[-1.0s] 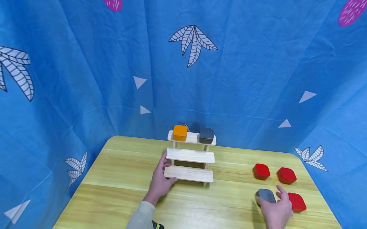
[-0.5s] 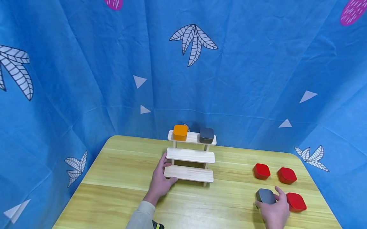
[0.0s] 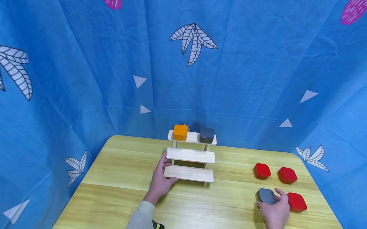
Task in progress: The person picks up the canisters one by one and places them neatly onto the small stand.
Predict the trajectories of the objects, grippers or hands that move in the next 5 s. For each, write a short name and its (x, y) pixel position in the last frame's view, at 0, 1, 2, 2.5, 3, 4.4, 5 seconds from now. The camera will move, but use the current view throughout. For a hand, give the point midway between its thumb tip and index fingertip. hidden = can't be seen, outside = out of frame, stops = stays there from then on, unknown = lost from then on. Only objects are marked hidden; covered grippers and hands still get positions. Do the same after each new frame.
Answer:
dark gray square canister: (265, 196) (262, 191) (256, 183) (250, 177) (242, 171) (218, 162) (210, 160)
right hand: (266, 194) (264, 189) (258, 181) (251, 175) (243, 169) (221, 160) (212, 159)

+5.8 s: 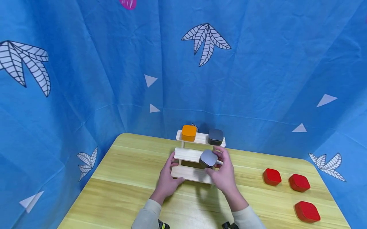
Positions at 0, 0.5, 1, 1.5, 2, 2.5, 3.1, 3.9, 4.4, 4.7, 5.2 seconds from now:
dark gray square canister: (209, 159) (203, 157) (197, 156) (192, 155) (190, 155) (188, 153) (187, 152) stops
right hand: (211, 158) (205, 156) (200, 154) (194, 153) (192, 153) (191, 151) (193, 153) (192, 152) (195, 155) (199, 157) (205, 160)

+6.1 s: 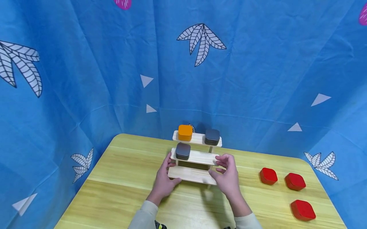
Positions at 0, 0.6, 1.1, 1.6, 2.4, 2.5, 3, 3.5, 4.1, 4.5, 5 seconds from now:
right hand: (215, 164) (229, 166) (244, 172) (256, 176) (266, 180) (267, 180) (270, 177) (271, 177) (269, 174) stops

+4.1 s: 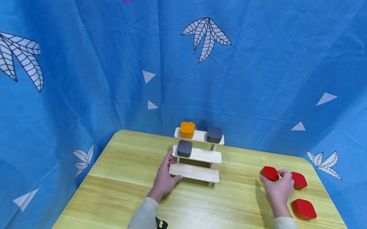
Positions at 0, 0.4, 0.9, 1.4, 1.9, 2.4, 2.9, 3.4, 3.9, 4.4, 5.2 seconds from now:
red square canister: (270, 174) (269, 174) (269, 174) (270, 174) (269, 172) (265, 170) (261, 167) (258, 165) (251, 163) (242, 160) (230, 157)
right hand: (271, 173) (271, 172) (271, 172) (272, 172) (271, 172) (267, 170) (264, 166) (261, 164) (255, 162) (247, 161) (235, 156)

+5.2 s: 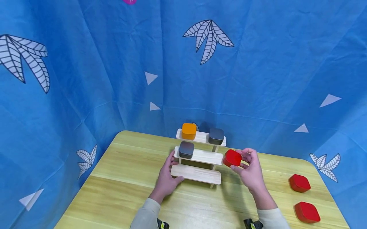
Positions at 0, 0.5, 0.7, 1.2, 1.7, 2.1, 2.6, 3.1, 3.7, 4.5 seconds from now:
red square canister: (232, 158) (227, 157) (225, 157) (222, 157) (220, 156) (216, 156) stops
right hand: (237, 158) (231, 156) (230, 155) (227, 155) (226, 155) (223, 154) (221, 154) (225, 156) (238, 164) (254, 175)

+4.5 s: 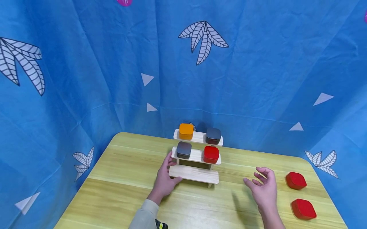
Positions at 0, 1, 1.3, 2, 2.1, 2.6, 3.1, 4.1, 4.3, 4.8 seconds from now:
right hand: (251, 174) (270, 182) (274, 186) (286, 195) (287, 196) (294, 202) (302, 207) (305, 210) stops

